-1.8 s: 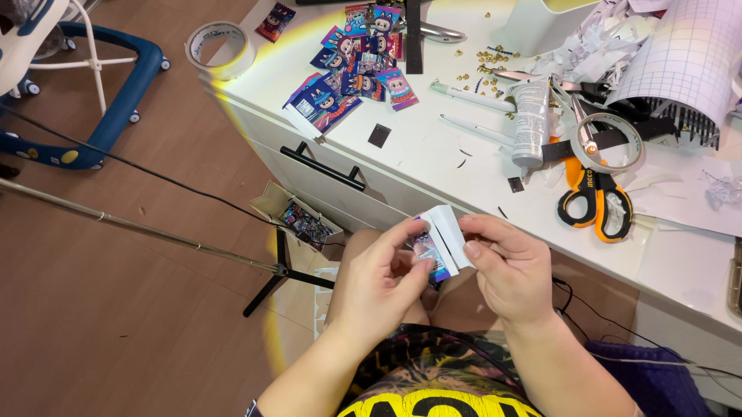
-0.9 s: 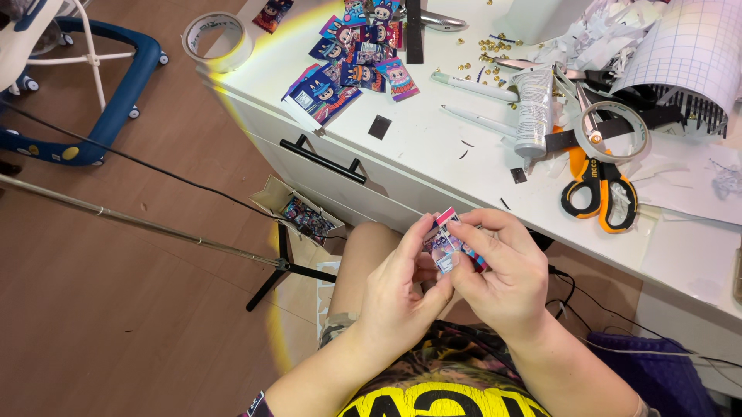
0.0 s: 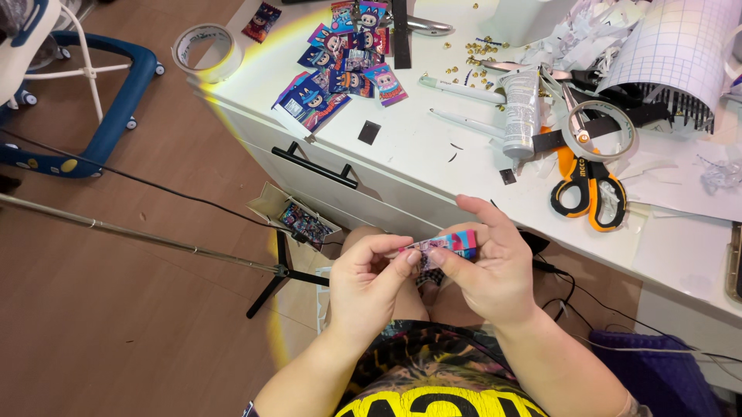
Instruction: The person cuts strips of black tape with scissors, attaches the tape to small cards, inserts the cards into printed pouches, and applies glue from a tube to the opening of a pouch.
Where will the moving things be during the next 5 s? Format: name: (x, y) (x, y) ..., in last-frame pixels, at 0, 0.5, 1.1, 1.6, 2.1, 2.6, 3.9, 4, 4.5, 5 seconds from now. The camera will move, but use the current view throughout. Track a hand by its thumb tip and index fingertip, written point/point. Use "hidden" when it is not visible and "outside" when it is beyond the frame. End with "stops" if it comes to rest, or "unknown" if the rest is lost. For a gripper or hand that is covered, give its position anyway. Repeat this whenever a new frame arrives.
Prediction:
blue and purple printed pouch: (442, 249) (428, 245) (430, 255) (435, 275) (451, 267) (437, 283) (434, 288) (432, 290) (417, 289) (415, 293)
left hand: (416, 252)/(409, 237) (398, 248)/(390, 235) (401, 263)/(396, 266) (401, 280)/(408, 289) (417, 293)/(425, 286) (418, 272)/(420, 274) (412, 273)/(415, 274) (411, 275)/(414, 277) (400, 262)/(402, 265) (395, 263)/(400, 268)
right hand: (432, 256)/(460, 199) (454, 246)/(470, 192) (435, 265)/(460, 259) (447, 290)/(448, 283) (433, 285)/(439, 273) (423, 300)/(453, 304) (422, 292)/(442, 305) (423, 294)/(445, 308) (415, 291)/(430, 295) (415, 290)/(442, 306)

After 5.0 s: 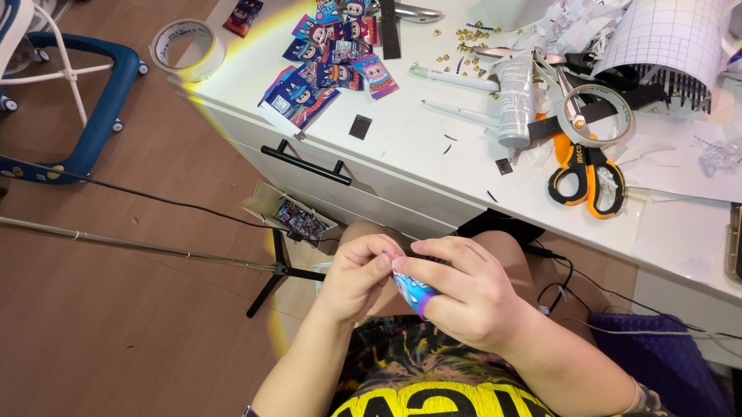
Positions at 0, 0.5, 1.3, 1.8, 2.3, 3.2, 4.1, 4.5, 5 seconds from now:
blue and purple printed pouch: (412, 288) (427, 279) (410, 266) (402, 278) (432, 286) (440, 297) (446, 300) (441, 289) (420, 281)
left hand: (390, 259)/(396, 263) (403, 249)/(404, 262) (392, 235)/(394, 259) (380, 240)/(399, 265) (405, 252)/(400, 281) (412, 280)/(403, 289) (414, 273)/(404, 284) (412, 272)/(406, 287) (396, 247)/(403, 260)
right hand: (411, 287)/(440, 302) (413, 281)/(424, 270) (400, 274)/(415, 260) (405, 304)/(419, 293) (415, 298)/(426, 281) (423, 300)/(439, 290) (425, 306)/(438, 285) (426, 297)/(439, 285) (405, 289)/(419, 281)

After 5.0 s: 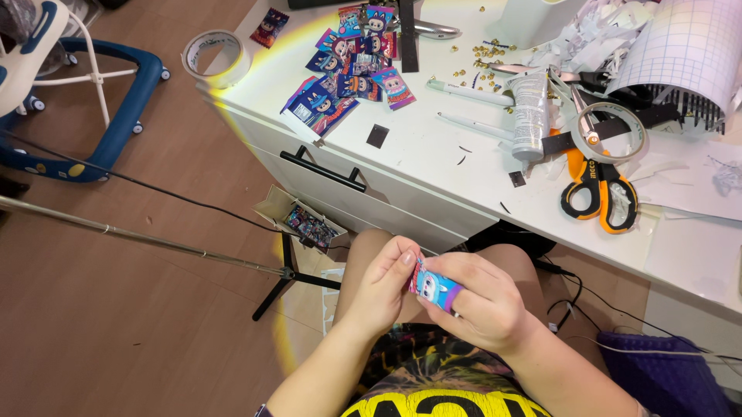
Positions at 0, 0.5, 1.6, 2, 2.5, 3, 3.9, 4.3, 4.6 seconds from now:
blue and purple printed pouch: (435, 287) (415, 278) (445, 224) (425, 169) (436, 149) stops
small black card: (377, 136) (377, 136) (377, 136) (377, 136) (377, 138) (379, 150) (441, 254) (440, 272) (428, 262)
thin white tape roll: (610, 132) (610, 132) (610, 132) (610, 132) (610, 132) (608, 131) (461, 221) (490, 240) (486, 243)
left hand: (411, 254)/(417, 266) (406, 247)/(414, 256) (370, 207)/(374, 201) (369, 186)/(370, 187) (380, 149)/(366, 137) (376, 156)/(371, 153) (439, 260)/(443, 262) (439, 276)/(438, 276) (426, 264)/(430, 269)
right hand: (421, 294)/(435, 286) (409, 284)/(434, 249) (440, 246)/(441, 208) (441, 168)/(423, 154) (477, 158)/(463, 144) (627, 147)/(619, 132) (435, 268)/(455, 271) (462, 254)/(445, 237) (456, 253)/(437, 240)

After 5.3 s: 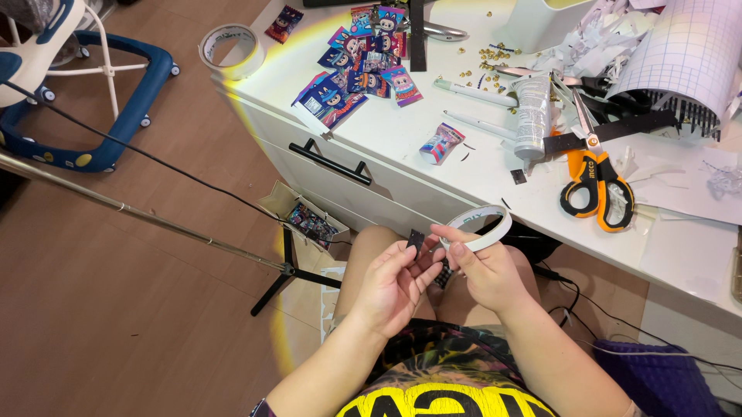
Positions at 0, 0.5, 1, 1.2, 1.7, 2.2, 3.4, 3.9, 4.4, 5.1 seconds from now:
small black card: (415, 242) (408, 244) (409, 245) (415, 244) (413, 242) (425, 252) (417, 249) (425, 248) (414, 238) (397, 224)
thin white tape roll: (477, 228) (475, 226) (498, 216) (497, 213) (501, 216) (490, 215) (489, 221) (499, 228) (603, 234) (582, 129)
left hand: (413, 249)/(418, 254) (409, 248)/(413, 255) (410, 253)/(414, 258) (416, 251)/(416, 231) (412, 249)/(415, 222) (412, 265)/(425, 233) (426, 252)/(423, 230) (429, 250)/(430, 234) (334, 195)/(327, 187) (398, 230)/(395, 222)
right hand: (454, 244)/(437, 230) (517, 227)/(475, 216) (453, 237)/(457, 223) (459, 248)/(464, 238) (445, 238)/(449, 229) (440, 242)/(445, 229) (448, 246)/(445, 232) (473, 257)/(455, 234) (606, 275)/(584, 242) (571, 165)/(615, 136)

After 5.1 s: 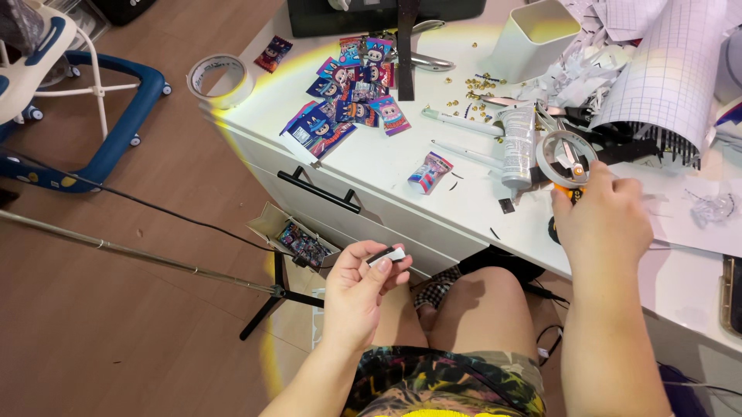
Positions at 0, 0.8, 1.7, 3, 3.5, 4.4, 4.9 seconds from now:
small black card: (385, 256) (419, 273) (414, 275) (420, 286) (424, 274) (415, 273) (427, 285)
left hand: (386, 261)/(383, 252) (413, 277)/(407, 274) (408, 293)/(419, 276) (410, 297)/(417, 281) (417, 287)/(419, 276) (399, 284)/(410, 275) (410, 291)/(418, 301)
right hand: (558, 193)/(599, 164) (436, 279)/(436, 278) (423, 287)/(419, 284) (435, 287)/(431, 292) (429, 281)/(428, 275) (522, 241)/(509, 233) (459, 284)/(436, 266)

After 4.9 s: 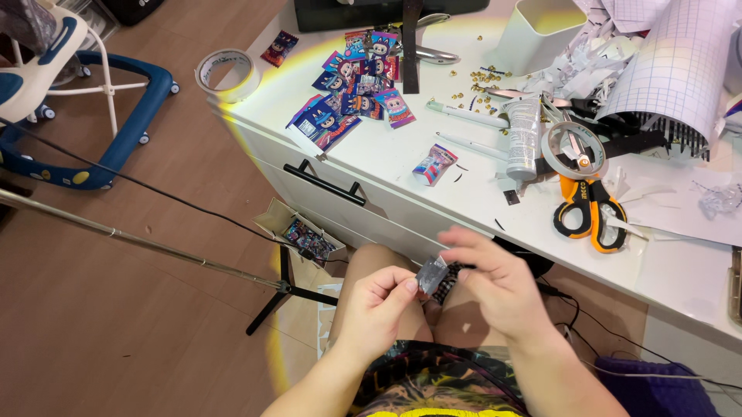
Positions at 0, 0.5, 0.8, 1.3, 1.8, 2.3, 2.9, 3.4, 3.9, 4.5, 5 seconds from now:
blue and purple printed pouch: (435, 166) (435, 166) (435, 166) (435, 166) (431, 148) (429, 190) (441, 214) (441, 216) (439, 216) (442, 219) (444, 220)
small black card: (431, 276) (416, 281) (430, 288) (465, 261) (486, 257) (470, 235) (455, 241) (452, 239) (453, 236) hidden hidden
left hand: (415, 281)/(423, 291) (406, 278)/(412, 293) (410, 289)/(412, 296) (437, 194)/(428, 193) (422, 136)/(428, 138) (414, 181)/(428, 170) (422, 207)/(438, 189) (420, 211)/(433, 193) stops
right hand: (463, 275)/(440, 257) (427, 286)/(419, 266) (445, 290)/(440, 270) (478, 266)/(475, 262) (501, 267)/(501, 257) (480, 259)/(491, 236) (470, 247)/(474, 249) (463, 237)/(457, 234) (468, 238)/(466, 237) (457, 247)/(458, 232) (453, 253)/(460, 232)

